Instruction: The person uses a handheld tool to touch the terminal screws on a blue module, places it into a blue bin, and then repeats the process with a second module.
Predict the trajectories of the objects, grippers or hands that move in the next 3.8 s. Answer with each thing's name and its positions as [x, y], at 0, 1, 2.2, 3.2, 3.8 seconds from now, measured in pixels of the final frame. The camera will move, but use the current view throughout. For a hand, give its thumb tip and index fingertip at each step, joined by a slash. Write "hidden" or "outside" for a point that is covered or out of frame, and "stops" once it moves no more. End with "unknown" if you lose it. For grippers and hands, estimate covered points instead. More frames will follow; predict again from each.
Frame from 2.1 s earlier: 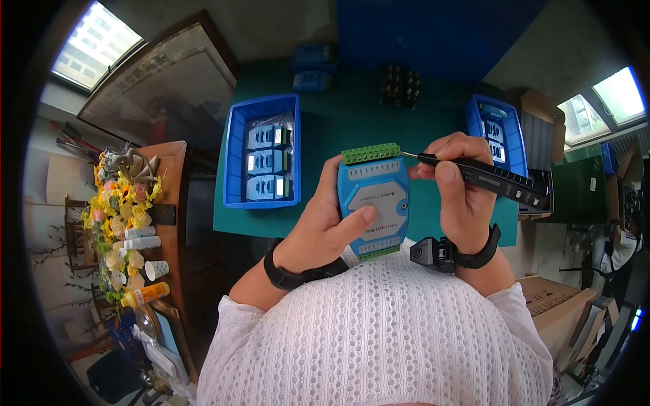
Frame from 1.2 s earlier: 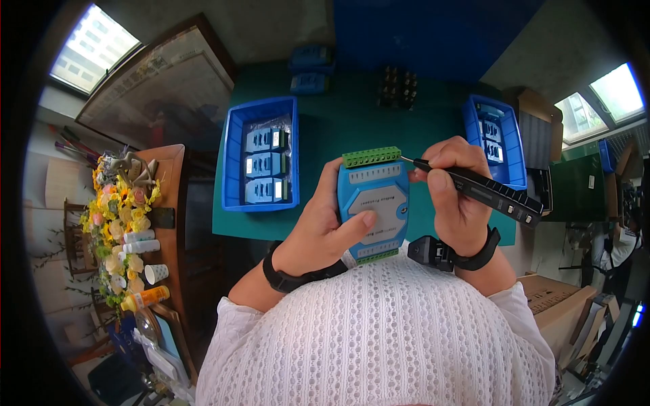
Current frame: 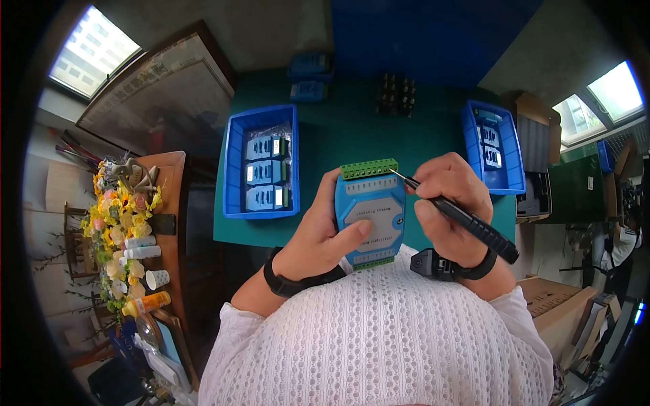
black handheld screwdriver: [455, 213] [455, 234] [452, 231] [457, 228] [447, 233]
left hand: [370, 224]/[361, 172] [373, 236]/[363, 179] stops
right hand: [414, 204]/[421, 192] [419, 229]/[424, 218] [419, 220]/[417, 206] [404, 221]/[419, 199] [393, 236]/[416, 204]

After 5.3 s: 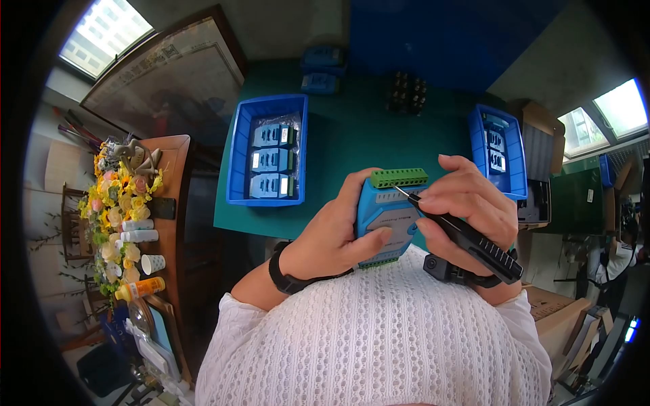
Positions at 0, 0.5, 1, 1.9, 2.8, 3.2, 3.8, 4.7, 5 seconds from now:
blue module with green terminal blocks: hidden [389, 216] [393, 209] [392, 217] [386, 188] stops
black handheld screwdriver: [460, 231] [459, 232] [453, 234] [452, 238] [511, 178] [510, 182] [504, 186] [497, 195] [495, 199]
right hand: [419, 214]/[426, 206] [408, 232]/[427, 202] [398, 239]/[425, 198] [408, 230]/[419, 215] [488, 178]/[480, 160] [494, 174]/[473, 175] [487, 178]/[470, 178] [469, 191]/[460, 188] [462, 196]/[454, 190]

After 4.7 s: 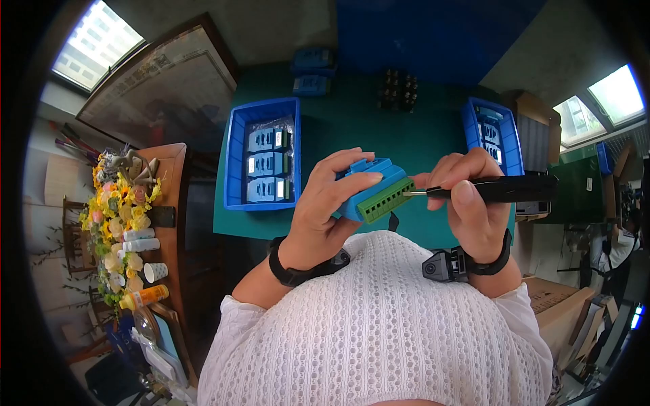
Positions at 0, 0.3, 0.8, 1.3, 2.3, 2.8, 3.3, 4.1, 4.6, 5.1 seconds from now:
blue module with green terminal blocks: [374, 190] [375, 190] [376, 189] [376, 187] [377, 188] [376, 186] [379, 177] [352, 158] [347, 160] [347, 161]
black handheld screwdriver: [484, 190] [483, 194] [479, 193] [474, 195] [466, 207] [461, 204] [459, 152] [478, 173] [467, 192] [465, 210]
left hand: [370, 214]/[380, 178] [370, 213]/[382, 179] [369, 211]/[382, 177] [368, 210]/[382, 178] [365, 207]/[384, 177] [365, 204]/[383, 175] [375, 195]/[377, 159] [337, 157]/[342, 134] [337, 166]/[332, 128] [336, 169]/[332, 129]
right hand: [454, 187]/[446, 184] [447, 193]/[440, 186] [443, 194]/[437, 187] [437, 199]/[432, 189] [415, 223]/[419, 199] [412, 224]/[416, 200] [454, 147]/[436, 141] [479, 168]/[457, 163] [459, 194]/[444, 183] [436, 221]/[443, 195]

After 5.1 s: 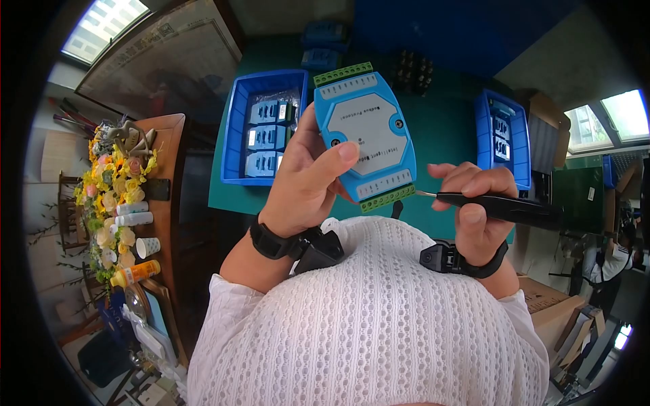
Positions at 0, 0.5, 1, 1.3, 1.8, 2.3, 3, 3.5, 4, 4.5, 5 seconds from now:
black handheld screwdriver: [493, 206] [490, 207] [487, 206] [481, 205] [471, 228] [474, 223] [479, 212] [476, 212] [471, 226] [463, 231] [458, 247]
right hand: [462, 214]/[469, 186] [442, 211]/[457, 186] [439, 215]/[454, 188] [430, 212]/[442, 193] [434, 216]/[437, 212] [432, 219]/[438, 209] [425, 213]/[436, 199] [419, 226]/[435, 198] [413, 238]/[436, 211] [413, 232]/[426, 215] [415, 237]/[425, 231]

